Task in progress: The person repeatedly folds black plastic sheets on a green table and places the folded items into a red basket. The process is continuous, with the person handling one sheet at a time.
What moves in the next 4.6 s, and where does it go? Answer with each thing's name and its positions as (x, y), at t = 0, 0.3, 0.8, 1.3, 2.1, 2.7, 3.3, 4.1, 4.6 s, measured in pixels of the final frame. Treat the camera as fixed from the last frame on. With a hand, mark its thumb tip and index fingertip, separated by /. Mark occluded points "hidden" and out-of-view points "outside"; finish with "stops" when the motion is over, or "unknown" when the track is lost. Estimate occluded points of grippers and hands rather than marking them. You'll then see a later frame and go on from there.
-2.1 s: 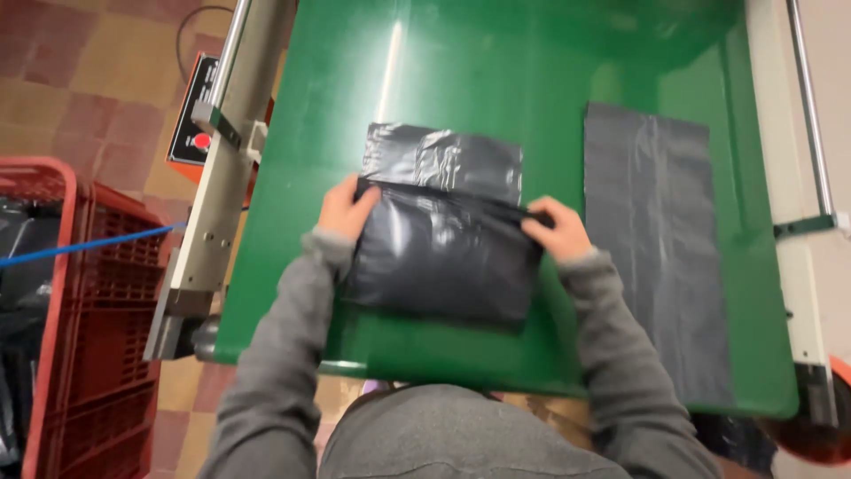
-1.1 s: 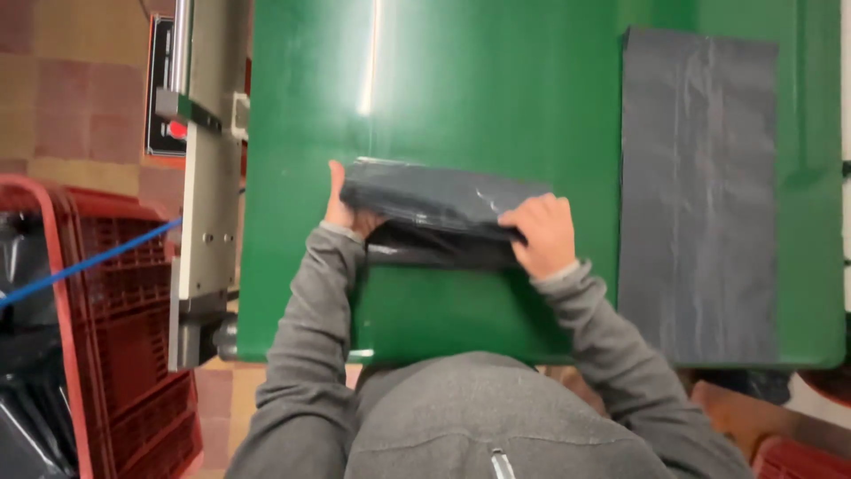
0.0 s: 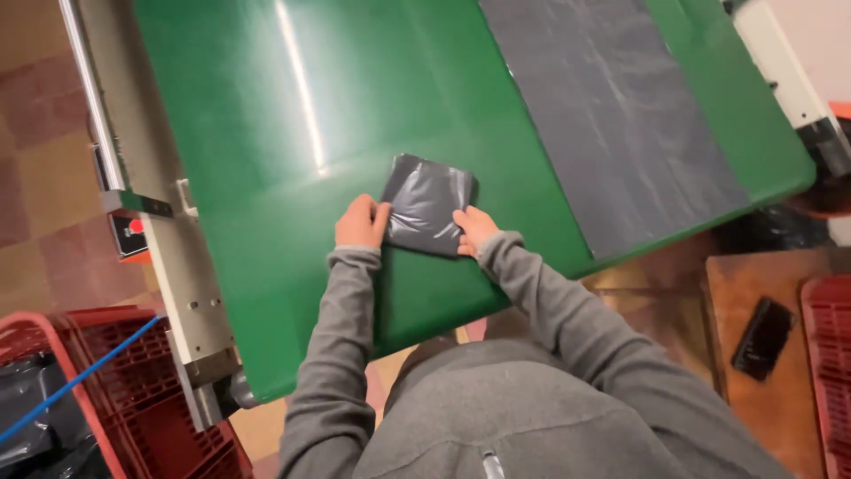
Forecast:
black plastic sheet: (612, 100) (612, 100) (592, 94) (585, 89) (549, 100) (577, 109) (607, 116) (654, 117) (428, 197)
left hand: (388, 207)/(376, 213) (488, 230)/(478, 208) (594, 243)/(598, 228) (610, 226)/(607, 216) (490, 56)/(475, 60) (487, 93)/(502, 91) (593, 180)/(592, 172) (635, 109)/(622, 101) (401, 188)/(381, 184)
right hand: (454, 215)/(452, 216) (560, 268)/(572, 226) (648, 241)/(656, 191) (714, 212)/(701, 185) (582, 18)/outside (663, 95)/(661, 86) (623, 160)/(605, 141) (648, 139)/(652, 132) (448, 214)/(454, 188)

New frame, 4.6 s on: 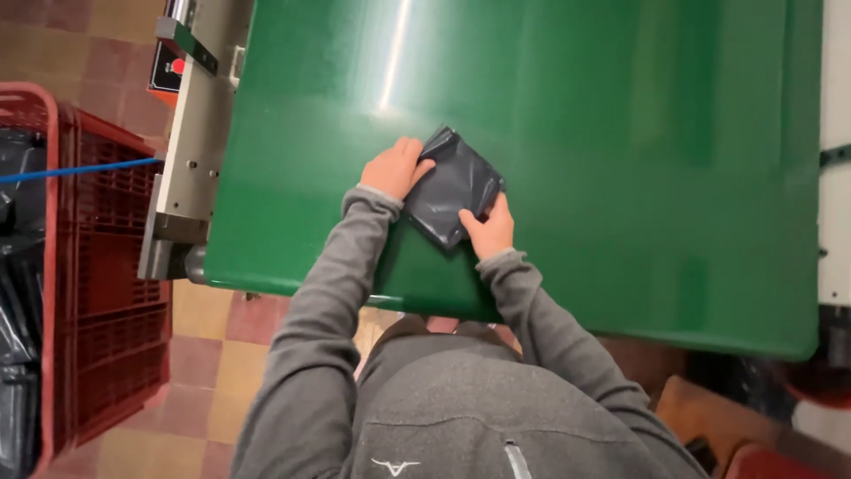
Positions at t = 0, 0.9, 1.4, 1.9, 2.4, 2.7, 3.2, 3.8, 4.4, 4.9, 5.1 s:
black plastic sheet: (445, 197) (669, 448) outside hidden hidden hidden hidden hidden hidden hidden hidden
black plastic sheet: (453, 186) (680, 452) outside outside hidden hidden hidden hidden hidden hidden hidden
black plastic sheet: hidden hidden hidden hidden hidden (452, 16) (452, 16) (376, 156) (386, 131) (473, 168) (488, 164)
left hand: (433, 165)/(418, 151) (696, 440)/(743, 444) outside outside (601, 418)/(613, 397) (488, 370)/(494, 348) (402, 286)/(385, 235) (441, 286)/(432, 247) (401, 274)/(407, 247) (398, 121)/(394, 113) (426, 108)/(424, 97)
right hand: (463, 211)/(481, 191) (662, 440)/(687, 419) outside outside outside (570, 402)/(590, 383) (497, 304)/(504, 281) (509, 245)/(496, 220) (459, 246)/(451, 236) (537, 180)/(537, 172) (548, 170)/(551, 165)

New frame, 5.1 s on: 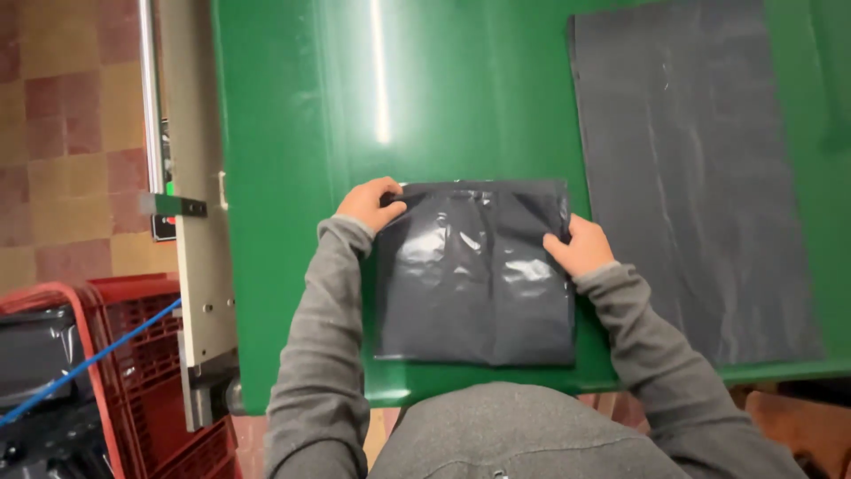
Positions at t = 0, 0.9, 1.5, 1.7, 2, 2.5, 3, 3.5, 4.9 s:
black plastic sheet: (475, 273) (465, 282) (456, 341) (469, 340) (469, 333) (492, 318) (459, 317) stops
black plastic sheet: (691, 184) (691, 184) (691, 184) (691, 184) (691, 184) (691, 184) (691, 184) (713, 219) (640, 214)
left hand: (401, 206)/(395, 193) (440, 252)/(454, 237) (431, 307)/(415, 268) (462, 349)/(454, 298) (400, 361)/(404, 344) (456, 303)/(455, 307) (559, 378)/(578, 339) (606, 349)/(625, 329) (586, 163)/(570, 145)
right hand: (547, 233)/(550, 223) (521, 220)/(523, 198) (470, 364)/(476, 330) (448, 325)/(468, 282) (456, 367)/(471, 325) (510, 337)/(503, 324) (621, 397)/(654, 366) (677, 384)/(692, 349) (692, 140)/(700, 114)

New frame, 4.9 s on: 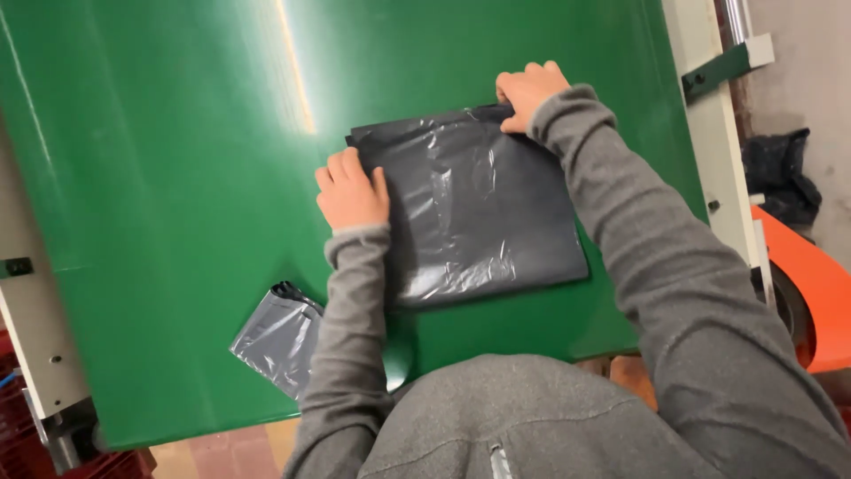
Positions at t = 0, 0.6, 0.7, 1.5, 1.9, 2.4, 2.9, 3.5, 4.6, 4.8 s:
black plastic sheet: (282, 339) (282, 339) (282, 339) (282, 339) (282, 339) (313, 373) (303, 347) outside hidden hidden
black plastic sheet: (468, 209) (473, 257) (473, 260) (527, 255) (545, 257) (316, 328) (307, 331) outside hidden hidden
left hand: (386, 170)/(363, 155) (349, 235)/(389, 224) (371, 254)/(381, 233) (486, 217)/(487, 248) (510, 254)/(495, 243) (274, 337)/(252, 325) (288, 323)/(270, 302) outside (471, 473)/(476, 453) outside/(427, 475)
right hand: (504, 127)/(506, 99) (545, 290)/(536, 282) (546, 292)/(536, 284) (553, 300)/(552, 303) (563, 285)/(568, 283) (349, 351)/(357, 318) (318, 361)/(329, 325) outside outside outside

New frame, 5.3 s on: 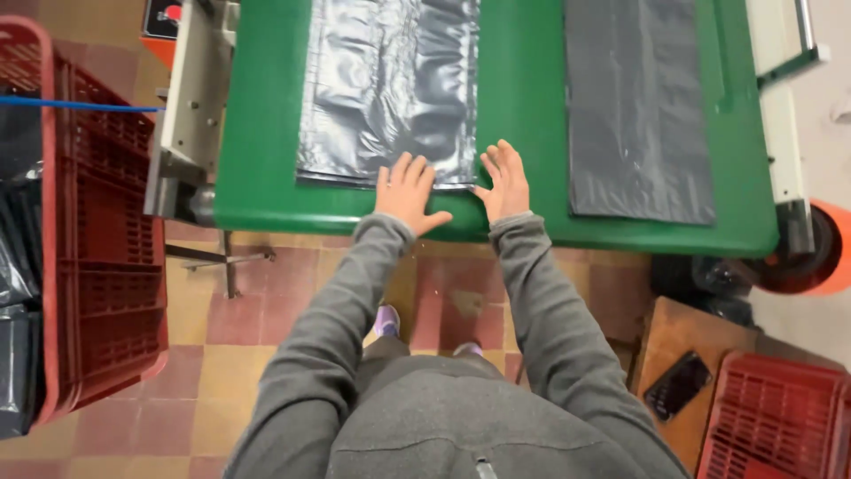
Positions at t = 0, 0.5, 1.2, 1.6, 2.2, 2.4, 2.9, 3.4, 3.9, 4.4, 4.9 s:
black plastic sheet: (391, 87) (398, 73) (440, 113) (441, 117) (448, 133) (442, 138) (428, 138) (448, 165) (462, 140) (445, 137) (445, 137)
black plastic sheet: (636, 106) (636, 106) (636, 106) (636, 106) (636, 106) (636, 106) (636, 106) (636, 106) (636, 106) (636, 87) (630, 105)
left hand: (447, 216)/(427, 163) (438, 189)/(442, 178) (378, 24)/(369, 21) (398, 22)/(382, 7) (330, 85)/(375, 96) (369, 104)/(352, 89) (389, 149)/(375, 93) (424, 139)/(424, 157) (460, 125)/(448, 106) (577, 193)/(597, 171) (596, 105)/(597, 96)
right hand: (511, 156)/(499, 141) (472, 184)/(460, 161) (515, 28)/(511, 23) (481, 52)/(485, 33) (506, 136)/(499, 123) (488, 153)/(485, 135) (472, 125)/(498, 83) (451, 207)/(442, 191) (531, 188)/(542, 171) (605, 191)/(624, 164) (743, 117)/(744, 109)

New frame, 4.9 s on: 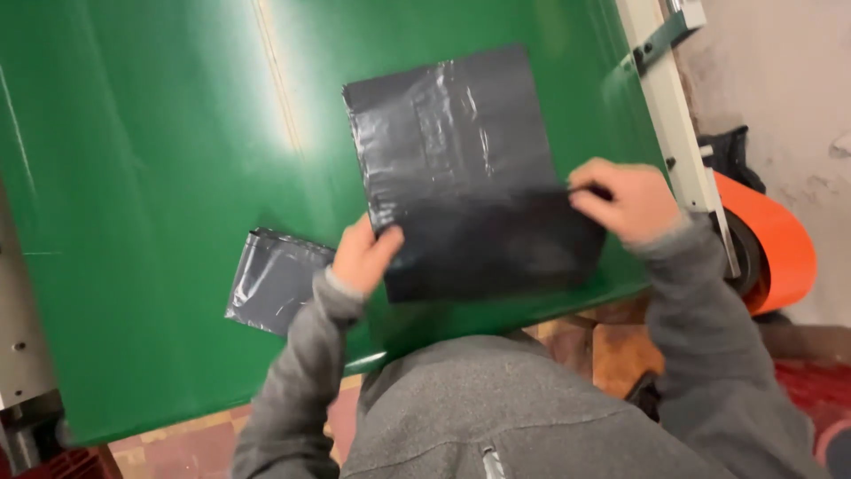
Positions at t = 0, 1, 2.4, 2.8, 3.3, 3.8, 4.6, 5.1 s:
black plastic sheet: (277, 282) (277, 282) (277, 282) (277, 282) (353, 283) (335, 336) outside outside
black plastic sheet: (468, 180) (457, 190) (541, 201) (371, 254) (363, 266) (339, 332) outside outside
left hand: (398, 233)/(400, 216) (337, 177)/(381, 166) (507, 184)/(496, 177) (302, 287)/(287, 278) (326, 269)/(296, 246) (338, 356)/(341, 334) (524, 424)/(541, 412) (507, 437)/(516, 416)
right hand: (573, 201)/(574, 187) (519, 182)/(513, 174) (559, 237)/(562, 230) (396, 277)/(399, 254) (366, 300)/(398, 277) (357, 385)/(379, 333) outside outside

